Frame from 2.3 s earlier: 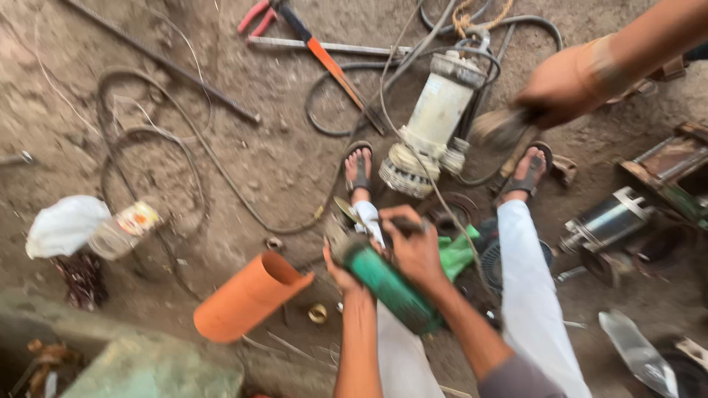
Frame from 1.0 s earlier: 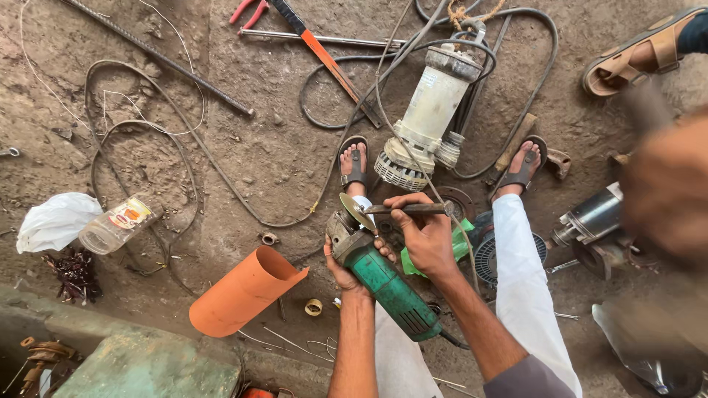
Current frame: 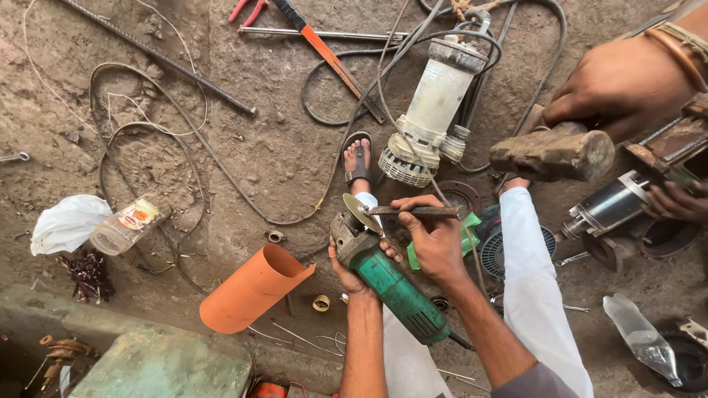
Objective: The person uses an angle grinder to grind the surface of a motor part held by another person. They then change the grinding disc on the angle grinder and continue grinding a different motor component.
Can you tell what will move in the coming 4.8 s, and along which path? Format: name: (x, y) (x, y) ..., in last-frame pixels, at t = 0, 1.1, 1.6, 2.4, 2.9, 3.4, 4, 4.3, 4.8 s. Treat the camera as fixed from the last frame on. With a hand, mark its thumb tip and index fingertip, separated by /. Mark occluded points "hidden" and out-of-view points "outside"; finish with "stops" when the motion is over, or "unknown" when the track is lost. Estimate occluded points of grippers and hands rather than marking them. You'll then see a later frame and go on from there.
green angle grinder: (389, 282) (381, 283) (390, 276) (390, 286) (391, 283) (380, 293) (401, 273) (414, 260) (414, 247)
steel chisel: (412, 211) (404, 211) (407, 210) (412, 216) (413, 214) (407, 226) (431, 267) (443, 250) (444, 238)
worn olive grinding disc: (363, 214) (351, 217) (361, 212) (361, 219) (364, 216) (371, 212) (380, 207) (411, 201) (426, 196)
left hand: (324, 236)/(377, 219) (313, 242)/(365, 225) (323, 233)/(376, 219) (322, 243)/(373, 225) (325, 237)/(377, 222) (312, 245)/(366, 231) (341, 229)/(396, 222) (399, 235)/(380, 208) (431, 232)/(384, 191)
right hand: (402, 215)/(404, 209) (390, 215)/(391, 207) (391, 216)/(390, 210) (398, 221)/(398, 214) (396, 219)/(395, 213) (389, 220)/(386, 213) (414, 293)/(418, 254) (412, 286)/(433, 244) (413, 279)/(434, 233)

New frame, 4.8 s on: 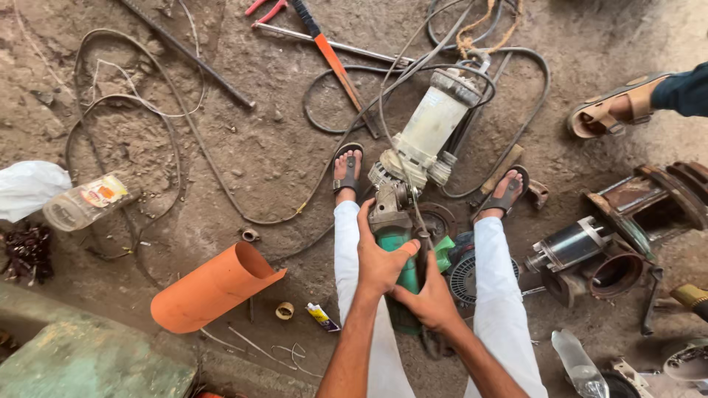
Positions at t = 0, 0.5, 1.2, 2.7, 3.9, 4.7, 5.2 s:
green angle grinder: (397, 256) (403, 274) (388, 270) (408, 249) (399, 252) (392, 259) (395, 261)
steel chisel: (425, 252) (428, 184) (459, 184) (445, 182) (435, 192) stops
worn olive grinding disc: (416, 208) (406, 204) (394, 198) (400, 181) (394, 188) (387, 192) (391, 196)
left hand: (416, 243)/(375, 198) (420, 256)/(385, 212) (397, 245)/(362, 207) (414, 221)/(366, 190) (409, 226)/(360, 196) (400, 230)/(353, 199) (403, 231)/(357, 200)
right hand: (391, 288)/(415, 247) (401, 192)/(413, 190) (454, 189)/(451, 172) (427, 180)/(432, 173) (416, 185)/(421, 176) (422, 192)/(428, 186) (416, 190)/(421, 187)

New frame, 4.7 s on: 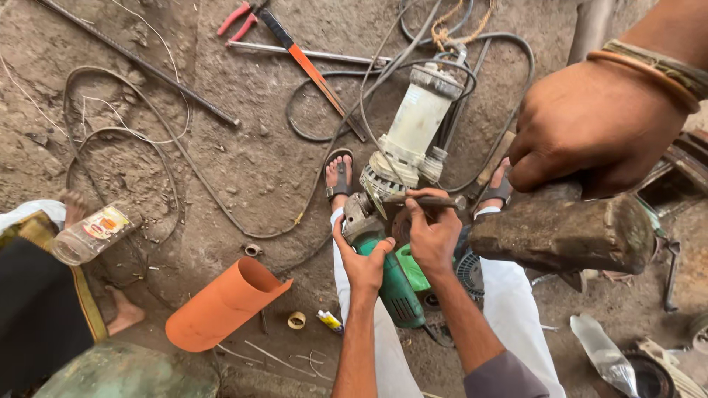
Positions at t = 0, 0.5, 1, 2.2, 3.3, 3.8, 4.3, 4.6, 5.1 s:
green angle grinder: (386, 266) (389, 268) (381, 274) (389, 270) (381, 285) (377, 302) (374, 310) (384, 322) (259, 256)
steel chisel: (426, 201) (423, 199) (416, 216) (423, 197) (428, 216) (384, 212) (383, 215) (384, 208) (286, 167)
worn olive grinding disc: (375, 199) (379, 202) (380, 219) (381, 201) (376, 213) (368, 226) (363, 234) (315, 225) (236, 210)
left hand: (391, 236)/(342, 209) (394, 237)/(346, 209) (390, 248)/(343, 218) (392, 239)/(347, 212) (383, 241)/(345, 216) (376, 275)/(337, 241) (372, 286)/(334, 249) (375, 283)/(335, 246) (254, 249)/(225, 224)
right hand: (408, 196)/(414, 190) (402, 195)/(406, 191) (395, 204)/(399, 198) (404, 192)/(410, 187) (409, 203)/(415, 201) (365, 217)/(374, 205) (369, 236)/(367, 222) (372, 221)/(386, 215) (273, 179)/(277, 165)

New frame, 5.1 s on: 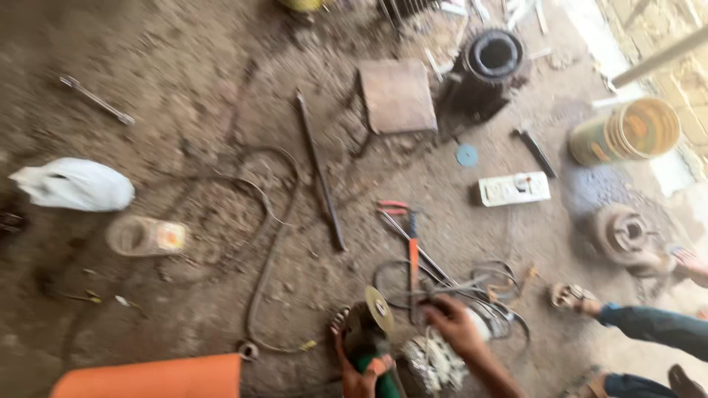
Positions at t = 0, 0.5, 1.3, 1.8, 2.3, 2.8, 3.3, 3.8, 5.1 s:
green angle grinder: (371, 359) (288, 244) (449, 114) (416, 66) (464, 81) (601, 83) (608, 105) (583, 42) (531, 5)
steel chisel: (437, 306) (636, 318) (617, 201) (571, 320) (480, 233) (571, 198) (609, 209) (570, 150) hidden
worn olive grinding disc: (379, 311) (228, 172) (384, 81) (443, 46) (469, 39) (626, 47) hidden hidden (559, 11)
metal grinder lock nut: (382, 307) (230, 170) hidden hidden hidden (630, 47) hidden hidden hidden
left hand: (384, 350)/(344, 314) (266, 221)/(218, 210) (462, 105)/(429, 82) (431, 66)/(416, 31) (479, 50)/(437, 45) (620, 66)/(582, 47) (627, 79)/(574, 71) (618, 19)/outside (546, 8)/outside
right hand: (424, 308)/(422, 300) (613, 315)/(623, 318) (595, 193)/(590, 199) (556, 302)/(559, 310) (480, 227)/(474, 228) (575, 184)/(573, 182) (611, 201)/(605, 201) (572, 133)/(569, 137) (364, 146)/(361, 157)

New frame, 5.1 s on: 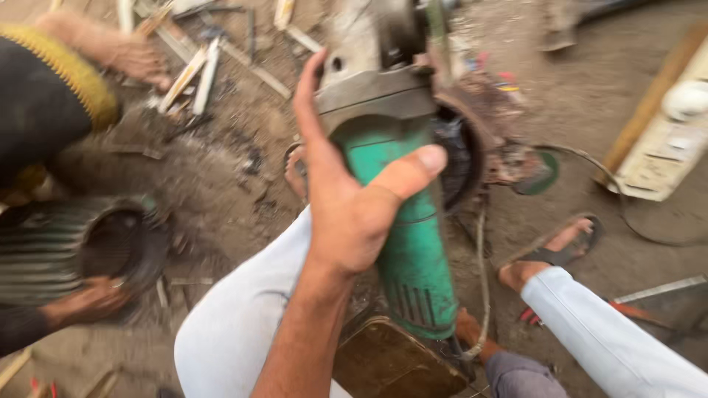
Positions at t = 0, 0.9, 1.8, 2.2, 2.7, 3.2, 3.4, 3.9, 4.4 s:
green angle grinder: (393, 182) (479, 298) (463, 272) (464, 274) (470, 277) (462, 277) (460, 270) (448, 271) (451, 285)
worn olive grinding disc: (439, 39) (653, 184) (556, 189) (569, 196) (578, 194) (568, 167) (594, 160) (543, 130) (525, 115)
green mesh grinding disc: (537, 172) (537, 172) (537, 172) (537, 172) (537, 172) (537, 172) (537, 172) (537, 172) (523, 166)
metal grinder lock nut: hidden hidden (574, 224) (583, 208) (599, 222) hidden hidden hidden hidden
left hand: (432, 149)/(319, 41) (548, 320)/(558, 166) (495, 278)/(489, 181) (503, 282)/(497, 181) (509, 284)/(500, 176) (493, 282)/(492, 172) (489, 278)/(485, 167) (474, 264)/(454, 165) (476, 283)/(448, 180)
right hand: (433, 286)/(444, 287) outside/(678, 212) (610, 201)/(590, 197) (607, 204)/(597, 191) (583, 237)/(610, 212) (615, 201)/(595, 190) (672, 197)/(650, 190) (563, 128)/(564, 129) (511, 169)/(551, 149)

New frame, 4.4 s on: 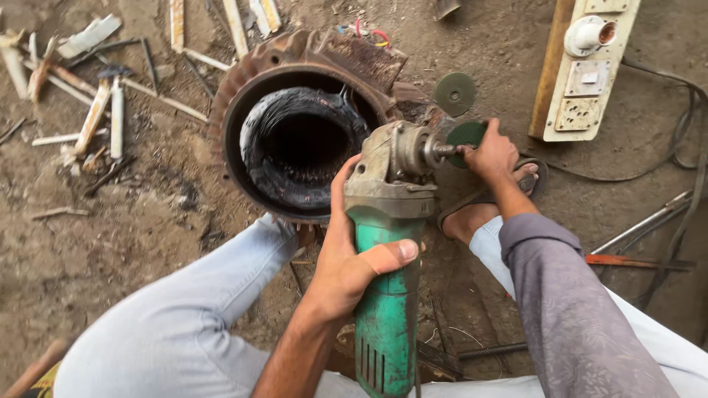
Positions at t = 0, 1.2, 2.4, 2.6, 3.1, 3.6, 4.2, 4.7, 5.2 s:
green angle grinder: (388, 263) (409, 261) (411, 257) (411, 256) (414, 246) (446, 231) (411, 264) stops
green mesh grinding disc: (468, 144) (529, 188) (529, 181) (528, 175) (527, 180) (570, 179) (528, 204) (529, 202) (537, 204)
metal grinder lock nut: hidden hidden hidden hidden (657, 124) (605, 157) (535, 203) (546, 207) (553, 202)
left hand: (406, 251)/(365, 156) (441, 248)/(449, 143) (447, 243)/(449, 137) (445, 246)/(449, 136) (453, 230)/(455, 128) (488, 216)/(506, 150) (448, 253)/(446, 150) (450, 252)/(451, 148) (456, 251)/(452, 145)
right hand: (457, 148)/(488, 120) (586, 143)/(600, 155) (576, 141)/(581, 129) (580, 139)/(586, 123) (698, 163)/(700, 100) (661, 168)/(663, 129) (537, 224)/(549, 222) (545, 216)/(558, 196) (547, 215)/(561, 183)

